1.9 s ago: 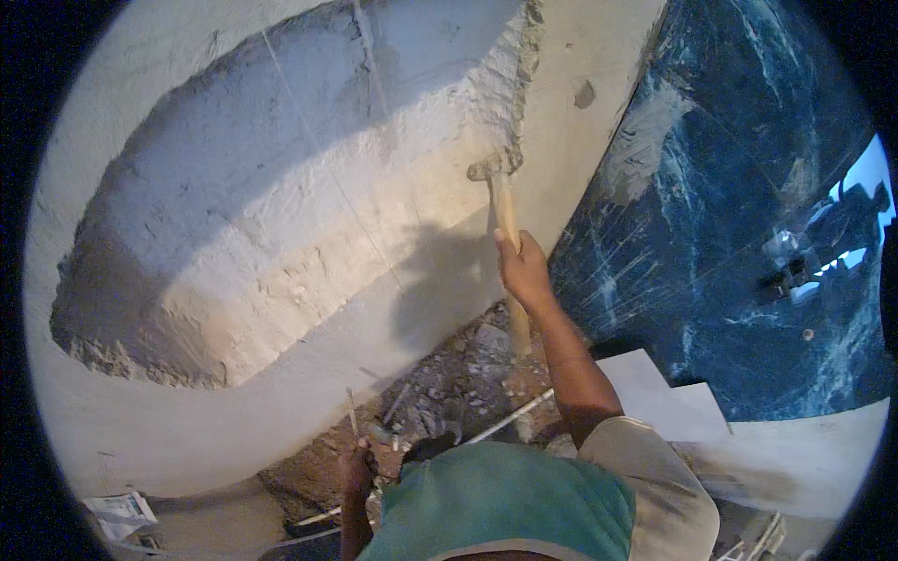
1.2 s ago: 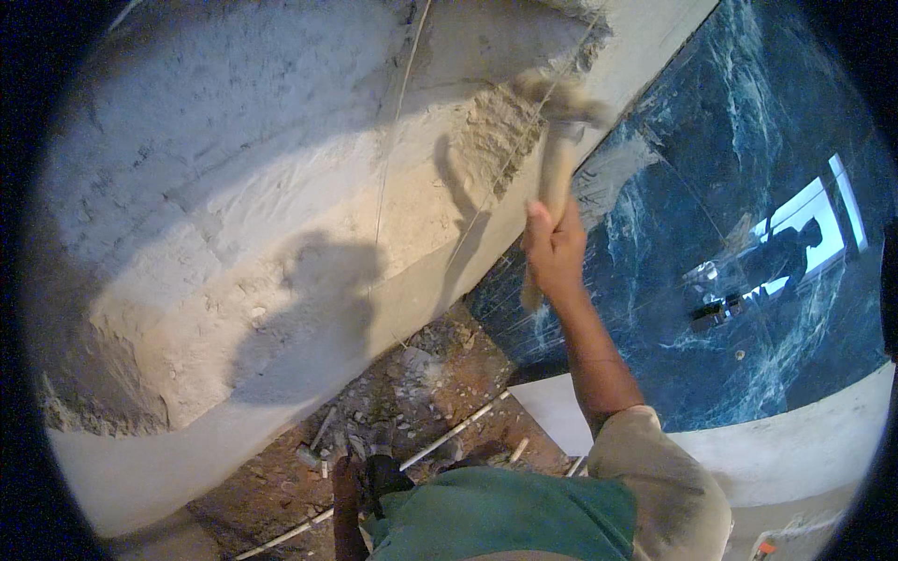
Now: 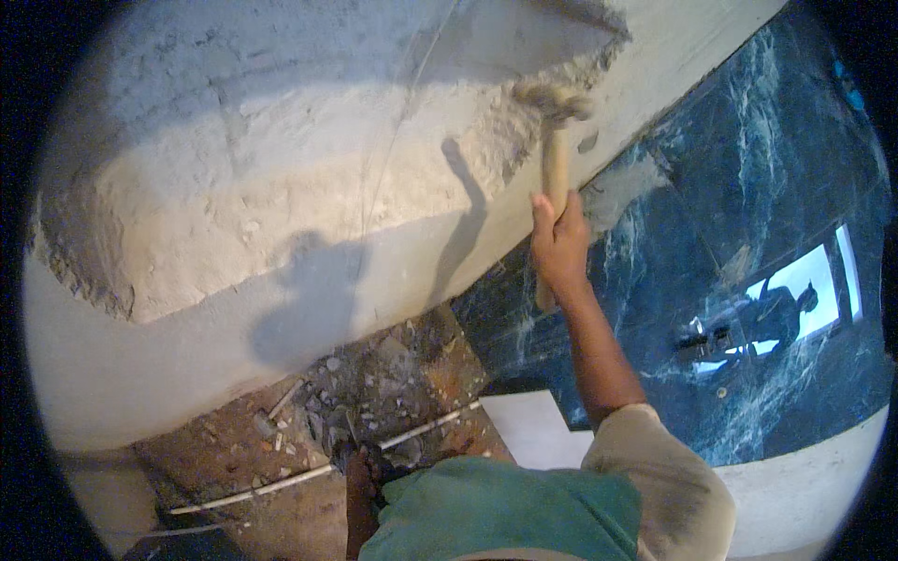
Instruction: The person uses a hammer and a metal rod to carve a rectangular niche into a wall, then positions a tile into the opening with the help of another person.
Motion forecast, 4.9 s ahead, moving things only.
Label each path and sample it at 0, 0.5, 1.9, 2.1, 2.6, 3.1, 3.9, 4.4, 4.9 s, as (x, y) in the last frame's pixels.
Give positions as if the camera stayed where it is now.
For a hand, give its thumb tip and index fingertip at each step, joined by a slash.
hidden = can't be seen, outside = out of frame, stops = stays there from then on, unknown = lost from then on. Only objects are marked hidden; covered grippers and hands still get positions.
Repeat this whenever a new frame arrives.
wooden-handled hammer: (554, 185) (535, 237) (538, 173) (509, 234) (581, 357) (607, 379) (584, 375) (567, 319) (457, 245)
metal chisel rod: (355, 439) (361, 443) (363, 438) (364, 439) (487, 214) (445, 217) (375, 224) (299, 291) (293, 303)
left hand: (362, 449)/(366, 458) (367, 445)/(373, 456) (371, 439)/(380, 447) (376, 445)/(383, 453) (487, 228)/(495, 242) (438, 240)/(438, 251) (397, 233)/(406, 246) (302, 294)/(319, 302) (297, 301)/(314, 307)
right hand: (531, 211)/(542, 218) (521, 240)/(535, 245) (523, 174)/(539, 184) (506, 219)/(516, 230) (574, 365)/(580, 372) (601, 385)/(601, 395) (579, 382)/(577, 391) (562, 326)/(554, 334) (453, 231)/(443, 246)

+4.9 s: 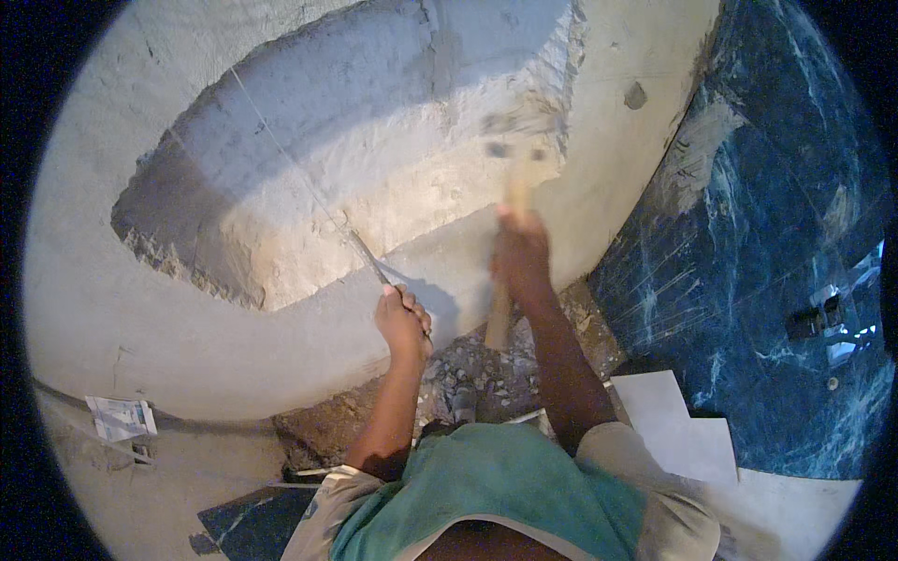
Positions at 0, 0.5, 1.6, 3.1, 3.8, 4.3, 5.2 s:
wooden-handled hammer: (514, 222) (545, 197) (467, 227) (554, 184) (479, 246) (511, 216) (550, 170)
right hand: (503, 210)/(504, 224) (500, 214)/(510, 218) (466, 220)/(471, 227) (508, 191)/(514, 201) (472, 230)/(473, 244) (490, 219)/(500, 231) (522, 180)/(535, 195)

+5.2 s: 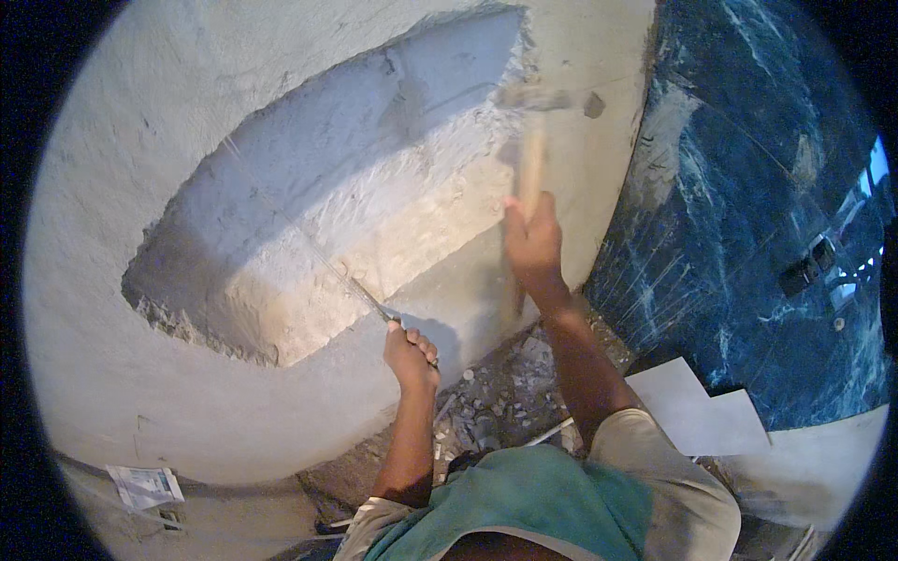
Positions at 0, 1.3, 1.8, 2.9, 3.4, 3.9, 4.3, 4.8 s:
wooden-handled hammer: (528, 194) (535, 270) (455, 322) (508, 261) (469, 292) (433, 311) (483, 298) (528, 256)
right hand: (503, 208)/(517, 219) (505, 275)/(509, 284) (453, 323)/(460, 322) (472, 291)/(476, 287) (451, 297)/(458, 299) (436, 314)/(443, 320) (473, 291)/(474, 300) (523, 259)/(530, 265)

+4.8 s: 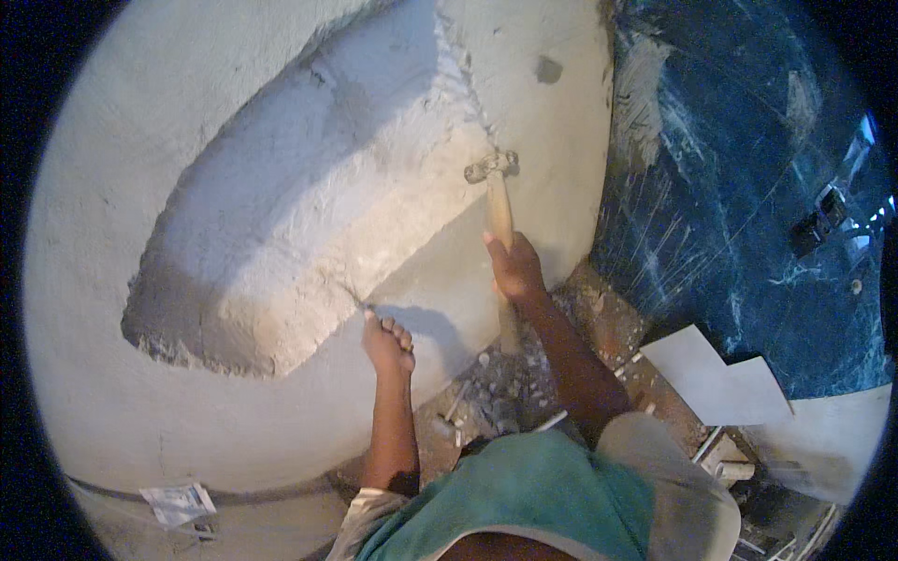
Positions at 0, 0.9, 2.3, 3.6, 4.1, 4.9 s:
wooden-handled hammer: (502, 238) (506, 228) (687, 374) (663, 336) (654, 346) (674, 365)
metal chisel rod: (369, 311) (367, 319) (440, 245) (560, 257) (540, 224) (547, 220)
left hand: (369, 315)/(383, 328) (366, 317)/(379, 330) (495, 233)/(497, 251) (562, 257)/(574, 263) (560, 225)/(567, 230) (558, 216)/(557, 221)
right hand: (496, 242)/(507, 247) (488, 239)/(504, 234) (681, 382)/(684, 390) (652, 347)/(656, 353) (645, 347)/(641, 351) (670, 365)/(663, 358)

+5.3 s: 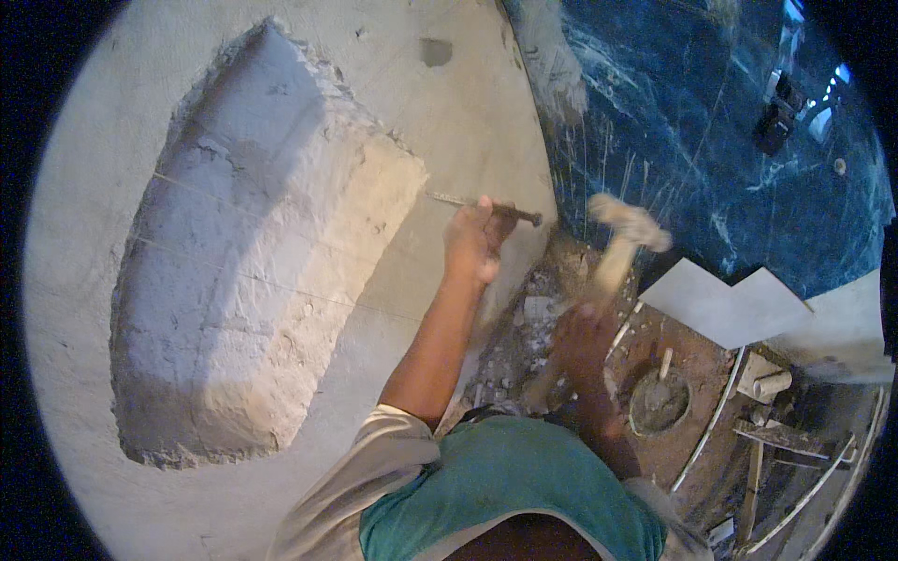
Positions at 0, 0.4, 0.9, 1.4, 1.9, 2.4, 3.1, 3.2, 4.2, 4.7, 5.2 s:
wooden-handled hammer: (598, 297) (640, 314) (581, 302) (611, 304) (646, 308) (548, 299) (652, 292) (656, 293) (562, 285) (593, 319) (571, 322)
metal chisel rod: (485, 208) (486, 210) (484, 200) (489, 219) (488, 206) (470, 195) (475, 194) (478, 191) (462, 182) (485, 221) (488, 222)
left hand: (487, 197)/(493, 203) (491, 203)/(499, 213) (475, 193)/(490, 201) (494, 213)/(496, 226) (489, 198)/(499, 209) (463, 189)/(469, 193) (477, 184)/(488, 189) (477, 182)/(489, 187) (492, 193)/(482, 190) (496, 218)/(501, 222) (493, 212)/(494, 218)
right hand: (581, 315)/(577, 311) (629, 325)/(612, 313) (578, 314)/(564, 312) (611, 321)/(593, 311) (617, 315)/(604, 308) (538, 312)/(538, 313) (621, 314)/(624, 298) (625, 311)/(631, 295) (548, 304)/(563, 293) (576, 325)/(578, 312) (566, 321)/(561, 323)

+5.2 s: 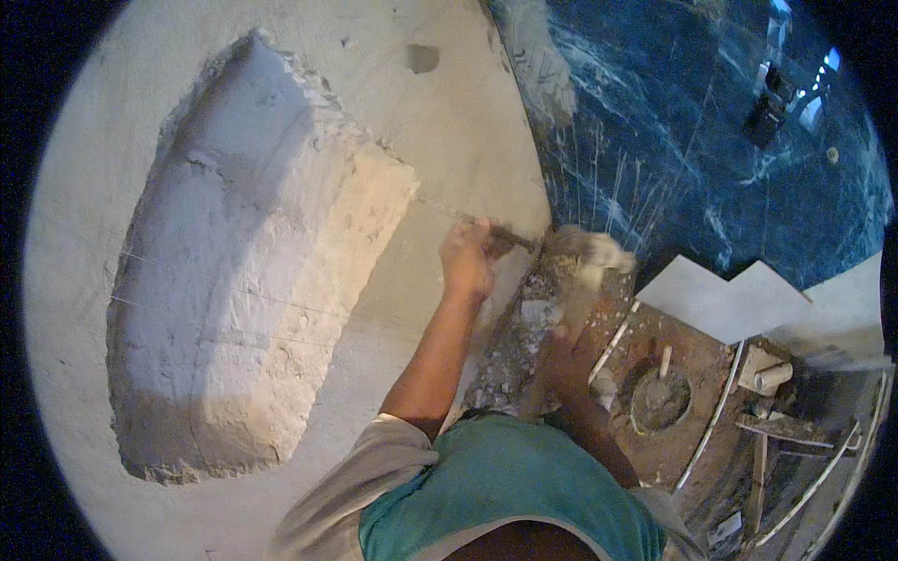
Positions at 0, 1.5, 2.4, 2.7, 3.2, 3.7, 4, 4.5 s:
wooden-handled hammer: (568, 323) (577, 324) (549, 329) (518, 279) (439, 215) (464, 206) (446, 232) (450, 252)
metal chisel rod: (480, 224) (471, 229) (422, 218) (440, 307) (432, 396) (423, 424) (336, 354) (377, 275)
left hand: (485, 215)/(486, 221) (474, 223)/(478, 232) (420, 212)/(430, 219) (450, 327)/(458, 325) (435, 427)/(436, 419) (442, 435)/(436, 430) (381, 352)/(341, 348) (420, 263)/(395, 271)
right hand: (563, 321)/(557, 324) (567, 325)/(563, 332) (539, 332)/(533, 343) (513, 295)/(519, 294) (437, 232)/(448, 237) (445, 222)/(456, 232) (440, 226)/(454, 250) (434, 241)/(449, 261)

